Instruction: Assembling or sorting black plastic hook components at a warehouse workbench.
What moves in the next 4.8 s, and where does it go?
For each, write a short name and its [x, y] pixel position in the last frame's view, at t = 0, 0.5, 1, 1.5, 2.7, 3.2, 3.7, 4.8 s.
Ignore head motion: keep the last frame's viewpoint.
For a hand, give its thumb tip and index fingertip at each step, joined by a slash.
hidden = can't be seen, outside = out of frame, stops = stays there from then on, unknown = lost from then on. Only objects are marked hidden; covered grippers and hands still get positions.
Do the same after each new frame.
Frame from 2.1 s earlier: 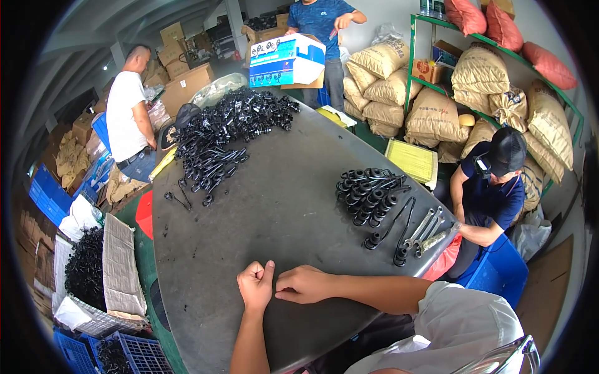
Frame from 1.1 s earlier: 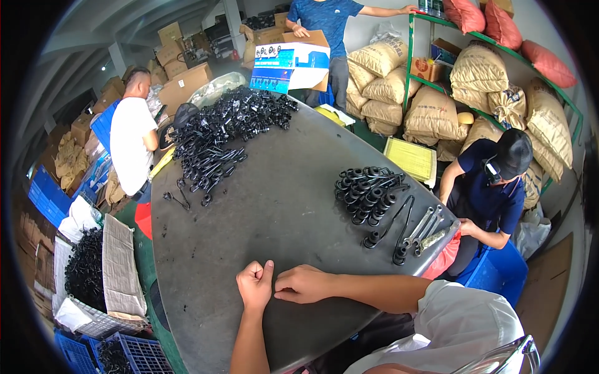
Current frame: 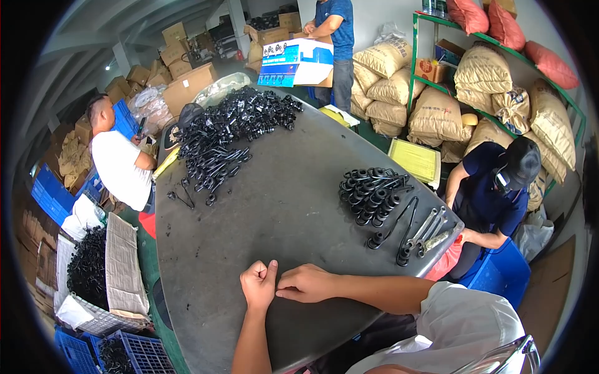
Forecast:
right hand: [282, 295]/[290, 292] [284, 291]/[290, 289] [285, 293]/[289, 289] [284, 291]/[289, 288] [284, 289]/[289, 287] [285, 286]/[292, 285] [285, 288]/[291, 286] [283, 280]/[293, 280]

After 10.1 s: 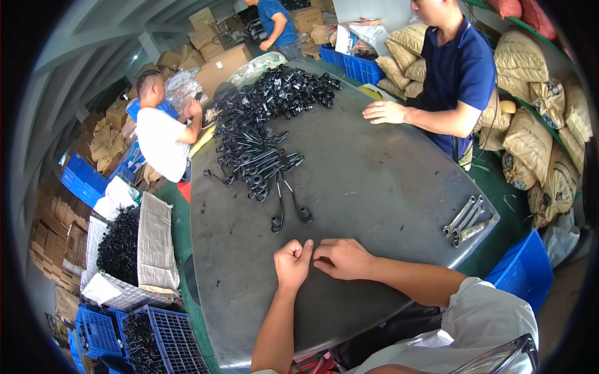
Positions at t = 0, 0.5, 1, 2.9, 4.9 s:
right hand: [319, 264]/[320, 260] [321, 260]/[318, 243] unknown

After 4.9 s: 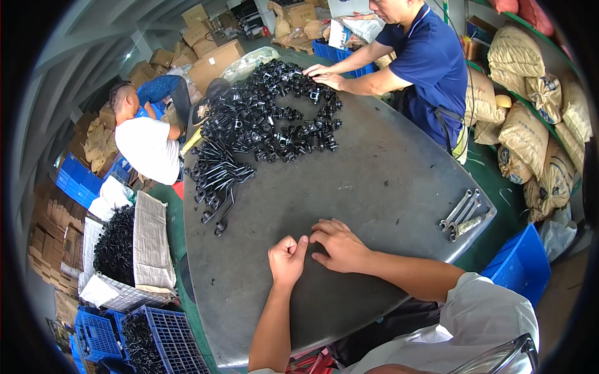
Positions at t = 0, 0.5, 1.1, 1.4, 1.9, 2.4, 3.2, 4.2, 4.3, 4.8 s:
black clamp fitting with bolt: hidden hidden [317, 185] [317, 185] [308, 191] [302, 217] [304, 224] [299, 222] [297, 228] [292, 227]
right hand: [316, 255]/[314, 240] [315, 249]/[314, 239] [331, 210]/[331, 199] [317, 194]/[327, 170] [309, 202]/[318, 189] [298, 224]/[309, 205] [298, 234]/[296, 214] [291, 226]/[293, 226] [294, 209]/[291, 224] [295, 225]/[292, 224]

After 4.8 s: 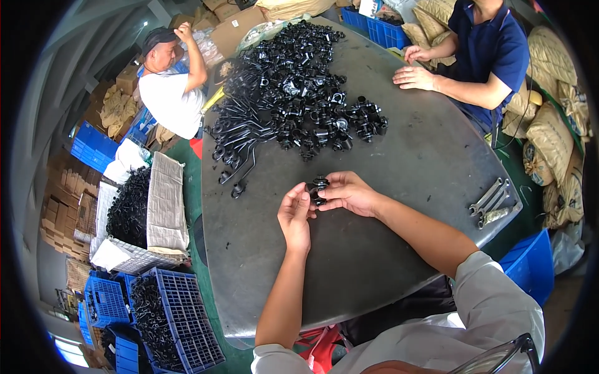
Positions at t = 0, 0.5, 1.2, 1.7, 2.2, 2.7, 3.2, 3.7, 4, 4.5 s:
black clamp fitting with bolt: [318, 191] [301, 195] [319, 189] [319, 187] [320, 189] [319, 190] [320, 189] [318, 190] [322, 192] [325, 194]
left hand: [305, 193]/[303, 185] [290, 193]/[303, 190] [318, 195]/[307, 184] [316, 193]/[312, 189] [328, 197]/[316, 184] [324, 197]/[311, 185] [330, 201]/[315, 187] [326, 202]/[311, 187] [330, 203]/[315, 188] [332, 202]/[318, 188]
right hand: [322, 189]/[318, 188] [323, 182]/[318, 185] [324, 181]/[322, 178] [322, 179]/[328, 179] [324, 174]/[327, 174] [323, 183]/[316, 176] [325, 187]/[320, 175] [323, 189]/[319, 175] [324, 187]/[321, 177] [327, 187]/[323, 178]

